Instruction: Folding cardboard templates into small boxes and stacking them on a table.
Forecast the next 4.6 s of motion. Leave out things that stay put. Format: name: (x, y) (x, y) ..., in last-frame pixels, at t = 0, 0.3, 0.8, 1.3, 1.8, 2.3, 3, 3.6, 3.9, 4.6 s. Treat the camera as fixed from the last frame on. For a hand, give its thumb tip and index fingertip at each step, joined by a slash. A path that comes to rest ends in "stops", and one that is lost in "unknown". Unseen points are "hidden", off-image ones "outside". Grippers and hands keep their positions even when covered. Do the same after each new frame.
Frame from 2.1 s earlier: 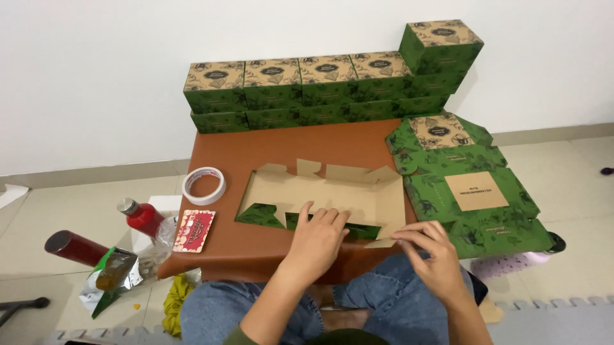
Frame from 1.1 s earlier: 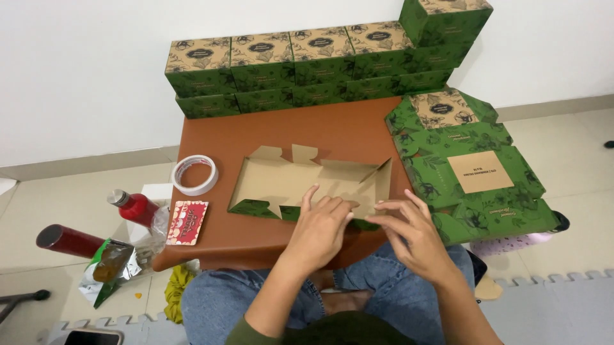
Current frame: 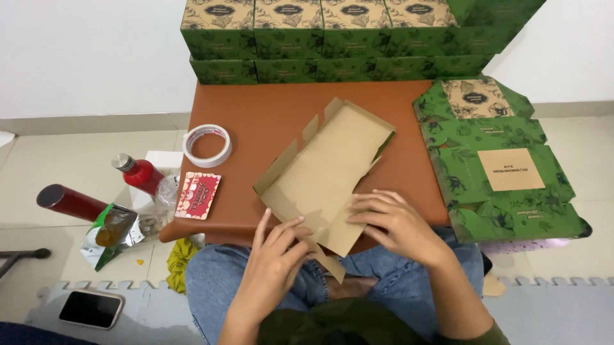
green floral cardboard box: (324, 177) (326, 168) (326, 167) (331, 162) (334, 162) (335, 162) (344, 157) (342, 156) (333, 155) (335, 159)
left hand: (312, 256)/(310, 251) (314, 239)/(307, 239) (301, 228)/(298, 228) (311, 226)/(309, 228) (316, 219)/(315, 211) (316, 216)/(314, 212) (319, 212)/(319, 210) (323, 215)/(321, 200) (298, 212)/(283, 183) (312, 198)/(308, 193)
right hand: (362, 233)/(349, 222) (339, 212)/(340, 206) (340, 212)/(336, 203) (349, 206)/(342, 202) (363, 200)/(356, 184) (395, 193)/(382, 172) (368, 193)/(360, 184) (359, 209)/(341, 200) (377, 195)/(370, 168) (356, 223)/(348, 211)

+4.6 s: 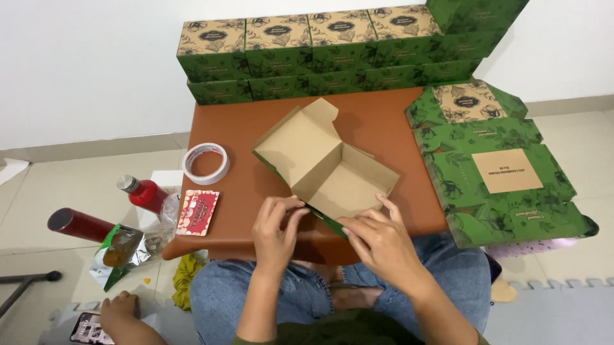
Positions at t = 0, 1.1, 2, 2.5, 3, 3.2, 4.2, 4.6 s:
green floral cardboard box: (324, 171) (336, 171) (340, 165) (340, 165) (340, 165) (344, 165) (349, 182) (348, 182)
red patterned card: (198, 213) (193, 211) (322, 191) (335, 188) (347, 185) (347, 185) (347, 185) hidden
left hand: (303, 210)/(299, 205) (205, 221)/(191, 218) (318, 199)/(325, 195) (328, 181)/(331, 192) (333, 165)/(332, 163) (302, 132)/(285, 97) (301, 193)/(298, 162) (305, 198)/(302, 169)
right hand: (348, 232)/(340, 221) (351, 232)/(343, 220) (357, 196)/(350, 196) (358, 189)/(356, 181) (361, 160)/(360, 158) (370, 112)/(380, 98) (390, 184)/(384, 149) (383, 201)/(379, 163)

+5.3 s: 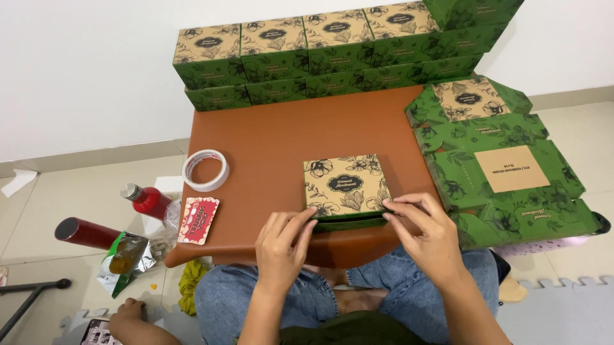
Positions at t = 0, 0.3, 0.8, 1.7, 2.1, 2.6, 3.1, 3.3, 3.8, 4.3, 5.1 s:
green floral cardboard box: (346, 190) (346, 190) (348, 191) (417, 7) (412, 9) (413, 6) (420, 1) stops
left hand: (311, 222)/(312, 208) (308, 223)/(313, 211) (312, 234)/(316, 216) (377, 44)/(372, 17) (380, 44)/(380, 19) (380, 38)/(381, 16) (365, 198)/(358, 176) (364, 220)/(359, 190) (363, 242)/(370, 189) (352, 235)/(368, 188) (436, 232)/(425, 176)
right hand: (389, 218)/(386, 202) (392, 220)/(386, 205) (395, 235)/(388, 213) (454, 31)/(450, 19) (449, 28)/(445, 14) (450, 32)/(443, 13) (412, 171)/(405, 144) (377, 220)/(374, 198) (375, 195)/(370, 177) (373, 196)/(371, 178) (473, 240)/(479, 210)

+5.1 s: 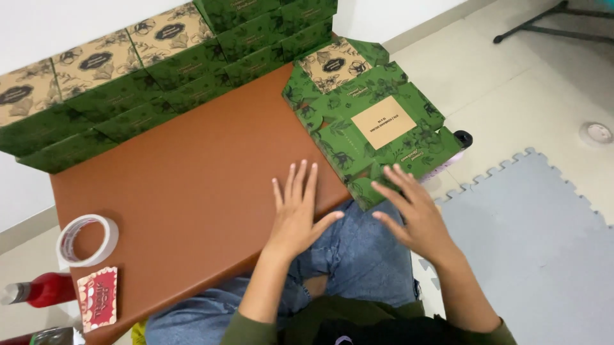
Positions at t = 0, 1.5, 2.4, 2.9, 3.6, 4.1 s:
flat green cardboard box template: (372, 114) (375, 127) (235, 211) (236, 211) (227, 190) (230, 191)
left hand: (343, 216)/(316, 166) (368, 207)/(321, 145) (238, 300)/(244, 270) (208, 307)/(211, 298) (198, 252)/(192, 245) (189, 252)/(190, 246)
right hand: (375, 212)/(370, 183) (398, 181)/(396, 176) (331, 234)/(332, 213) (320, 249)/(320, 238) (270, 216)/(263, 196) (231, 270)/(226, 235)

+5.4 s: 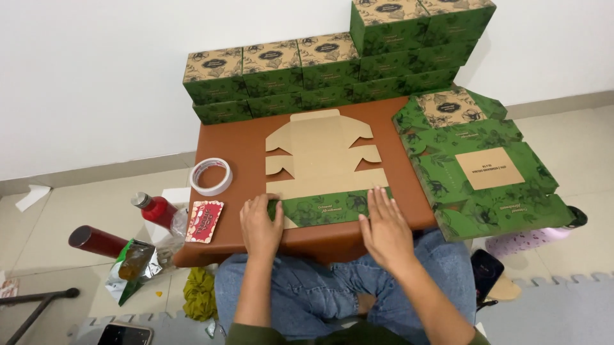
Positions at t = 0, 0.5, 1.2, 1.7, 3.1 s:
flat green cardboard box template: (324, 171) (321, 169) (328, 196) (329, 190) (324, 197)
left hand: (278, 205)/(279, 200) (278, 205)/(276, 204) (280, 264)/(279, 230) (279, 207)/(268, 206) (276, 166)/(272, 158)
right hand: (361, 216)/(371, 191) (282, 233)/(282, 204) (394, 246)/(377, 219) (376, 200)/(396, 167) (365, 224)/(367, 213)

